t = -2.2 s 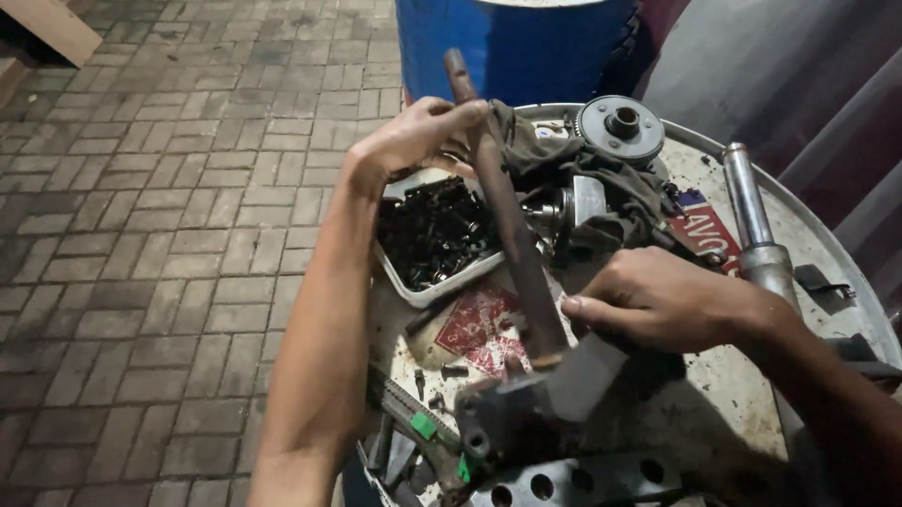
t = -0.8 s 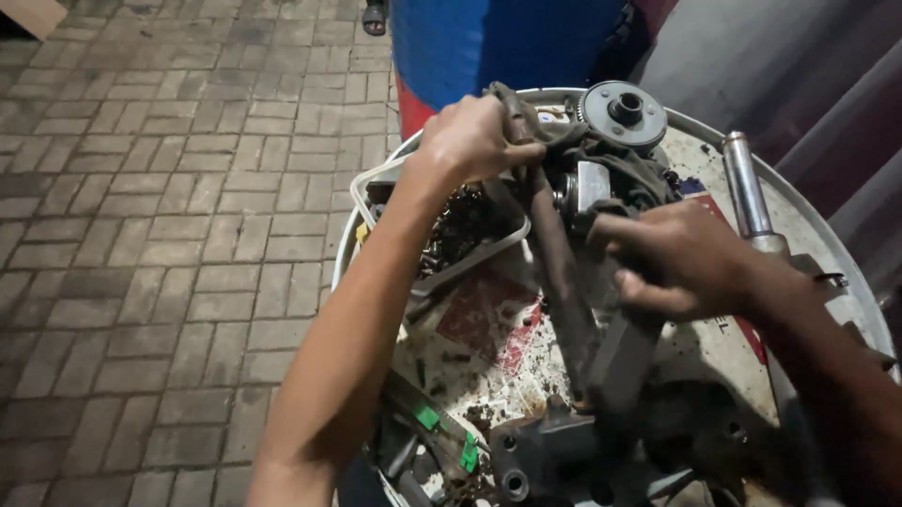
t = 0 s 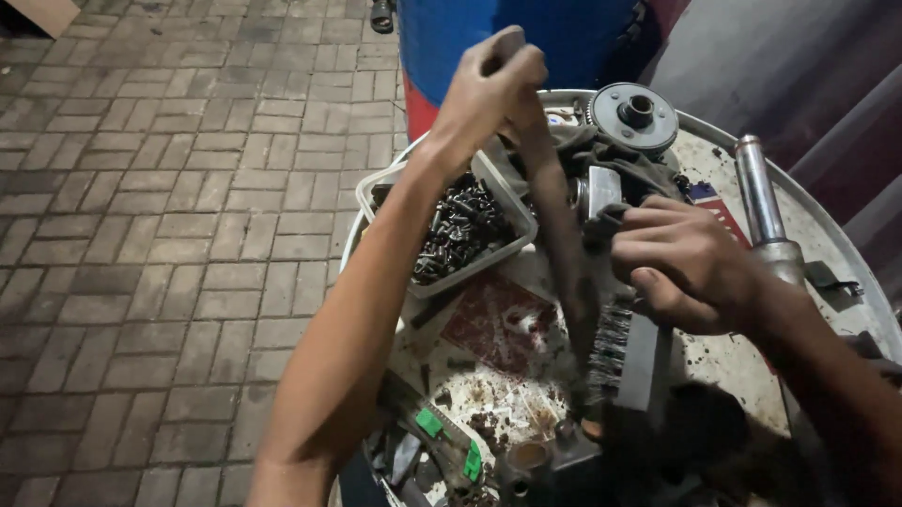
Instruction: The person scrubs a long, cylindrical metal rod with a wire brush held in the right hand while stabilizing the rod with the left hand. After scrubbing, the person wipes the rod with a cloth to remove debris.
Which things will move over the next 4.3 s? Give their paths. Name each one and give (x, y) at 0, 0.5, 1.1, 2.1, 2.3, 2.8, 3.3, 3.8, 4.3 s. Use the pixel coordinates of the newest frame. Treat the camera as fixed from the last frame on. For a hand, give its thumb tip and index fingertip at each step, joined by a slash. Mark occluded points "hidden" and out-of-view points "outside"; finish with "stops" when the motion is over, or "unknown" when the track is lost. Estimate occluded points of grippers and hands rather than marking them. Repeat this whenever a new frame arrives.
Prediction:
long metal rod with black clamp base: (575, 289) (550, 299) (553, 306) (549, 302) (545, 290) (543, 289) (537, 272) (550, 298) (553, 309)
wire brush: (634, 345) (602, 348) (540, 240) (511, 258) (593, 343) (593, 329) (565, 311) (524, 227) (533, 255)
left hand: (536, 57)/(530, 59) (477, 85)/(475, 110) (485, 87)/(498, 107) (482, 94)/(461, 112) (482, 90)/(469, 118) (481, 88)/(457, 110) stops
right hand: (634, 270)/(648, 289) (581, 287)/(587, 288) (544, 183)/(569, 196) (501, 201)/(542, 206) (558, 269)/(571, 274) (557, 262)/(575, 281) (544, 254)/(574, 260) (522, 195)/(570, 194) (546, 209)/(573, 223)

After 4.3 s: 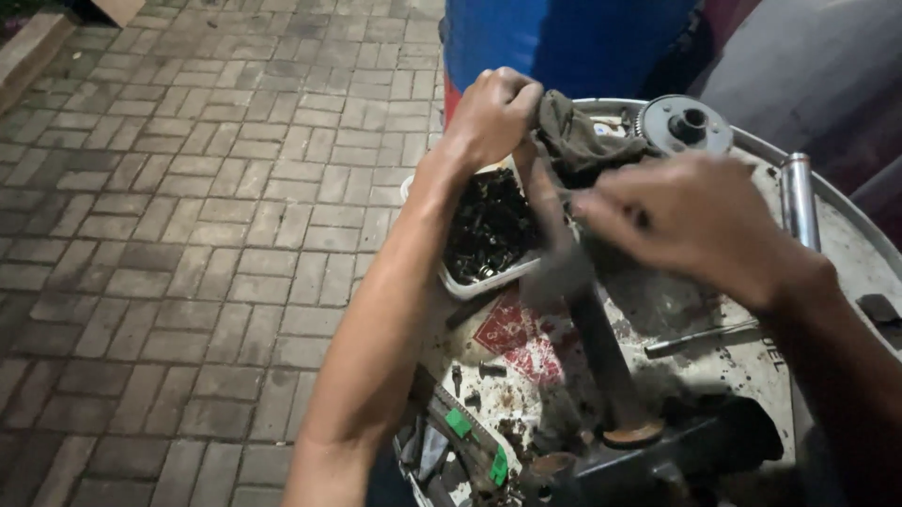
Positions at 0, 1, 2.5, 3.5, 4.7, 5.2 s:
long metal rod with black clamp base: (589, 321) (576, 278) (593, 328) (561, 248) (564, 239) (576, 272)
wire brush: (575, 265) (612, 371) (606, 275) (597, 392) (587, 390) (592, 312)
left hand: (535, 92)/(511, 115) (536, 94)/(512, 118) (542, 96)/(516, 122) (542, 96)/(521, 126) (542, 98)/(541, 128) (542, 96)/(526, 129)
right hand: (594, 220)/(619, 236) (579, 304)/(606, 328) (620, 217)/(631, 229) (583, 328)/(571, 314) (577, 319)/(580, 312) (611, 252)/(614, 263)

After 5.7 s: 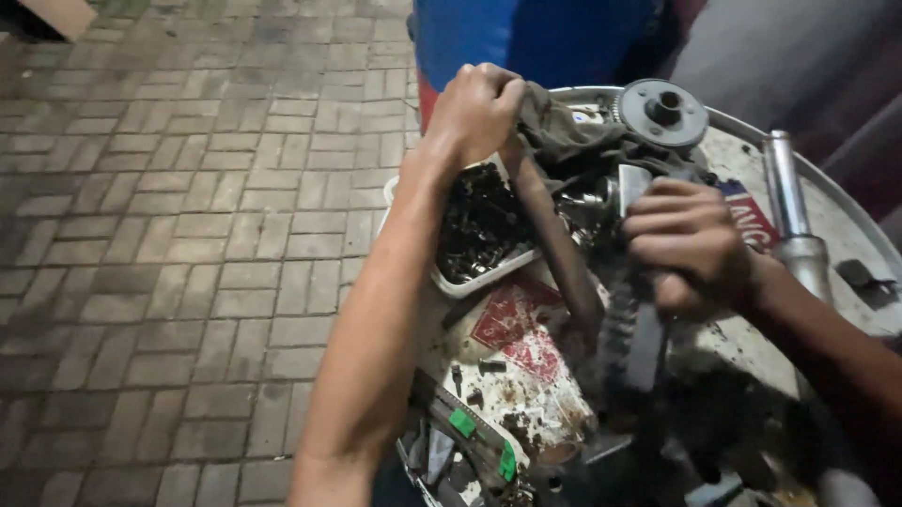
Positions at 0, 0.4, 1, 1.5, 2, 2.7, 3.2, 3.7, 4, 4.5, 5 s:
long metal rod with black clamp base: (582, 303) (620, 382) (612, 353) (579, 303) (615, 358) (604, 358) (593, 323) (592, 328) (592, 320) (593, 324) (602, 339)
wire brush: (637, 324) (541, 375) (563, 348) (584, 278) (590, 342) (581, 350) (572, 271) (578, 276) (569, 269) (556, 289) (565, 310)
left hand: (518, 88)/(507, 121) (517, 86)/(527, 119) (520, 88)/(513, 121) (523, 88)/(520, 114) (518, 89)/(515, 122) (522, 91)/(500, 116) (528, 90)/(516, 122) (528, 90)/(518, 123) (530, 90)/(506, 121) (521, 88)/(501, 123) (519, 92)/(493, 117)
right hand: (651, 295)/(643, 283) (537, 287)/(563, 293) (541, 283)/(555, 271) (594, 220)/(603, 215) (548, 284)/(572, 270) (541, 278)/(541, 280) (568, 210)/(577, 218) (578, 203)/(586, 219) (573, 199)/(584, 213) (566, 226)/(570, 235) (564, 231)/(567, 234)

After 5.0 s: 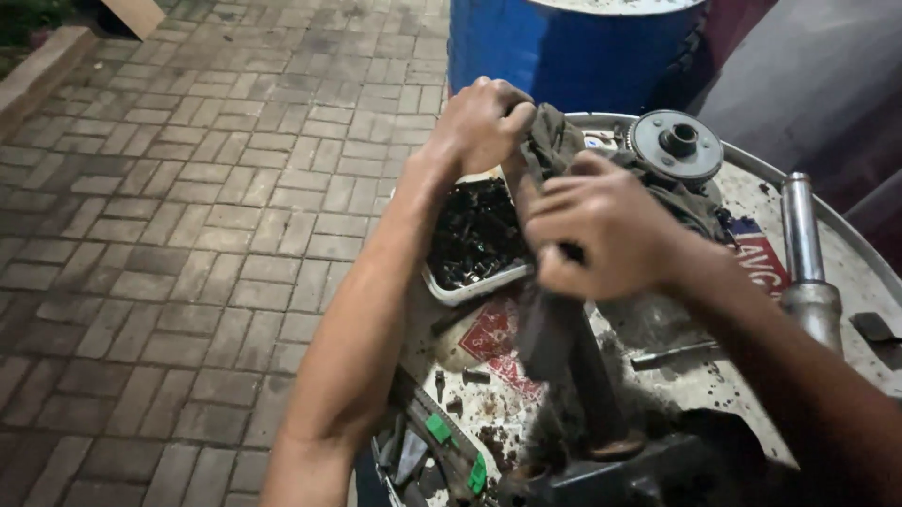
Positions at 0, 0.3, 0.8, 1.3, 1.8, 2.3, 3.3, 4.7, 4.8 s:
long metal rod with black clamp base: (586, 359) (587, 362) (579, 350) (566, 311) (582, 338) (575, 320) (579, 326) (570, 305) (580, 338)
wire brush: (547, 324) (541, 335) (556, 298) (558, 250) (538, 333) (575, 239) (549, 318) (585, 226) (545, 291)
left hand: (525, 108)/(498, 130) (526, 108)/(499, 133) (524, 107)/(507, 126) (526, 105)/(525, 116) (525, 107)/(500, 128) (526, 107)/(507, 131) (528, 107)/(532, 124) stops
right hand: (552, 246)/(557, 249) (553, 246)/(548, 260) (571, 226)/(574, 243) (557, 189)/(576, 210) (526, 247)/(542, 258) (576, 180)/(579, 205) (528, 286)/(555, 254) (569, 238)/(585, 196) (533, 298)/(553, 248)

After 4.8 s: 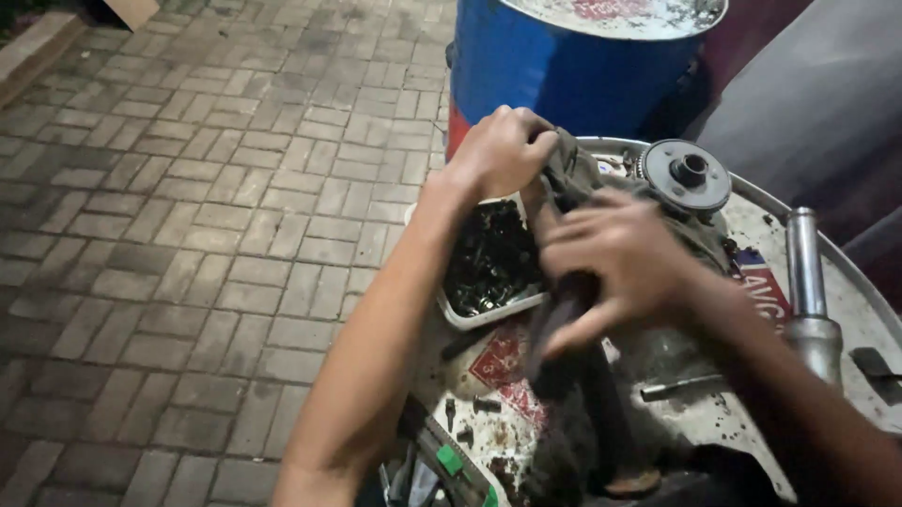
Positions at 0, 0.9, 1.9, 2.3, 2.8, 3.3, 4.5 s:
long metal rod with black clamp base: (595, 369) (584, 337) (590, 359) (591, 368) (566, 305) (566, 313) (586, 357)
wire brush: (564, 324) (629, 306) (597, 321) (608, 324) (597, 410) (594, 397) (616, 309)
left hand: (551, 136)/(554, 155) (548, 140)/(541, 144) (537, 129)/(530, 154) (538, 130)/(528, 158) (539, 130)/(530, 153) (545, 136)/(541, 145) (536, 132)/(533, 152)
right hand: (553, 332)/(571, 280) (629, 262)/(636, 253) (589, 272)/(595, 269) (615, 263)/(632, 280) (599, 332)/(606, 340) (591, 334)/(592, 337) (625, 260)/(631, 279)

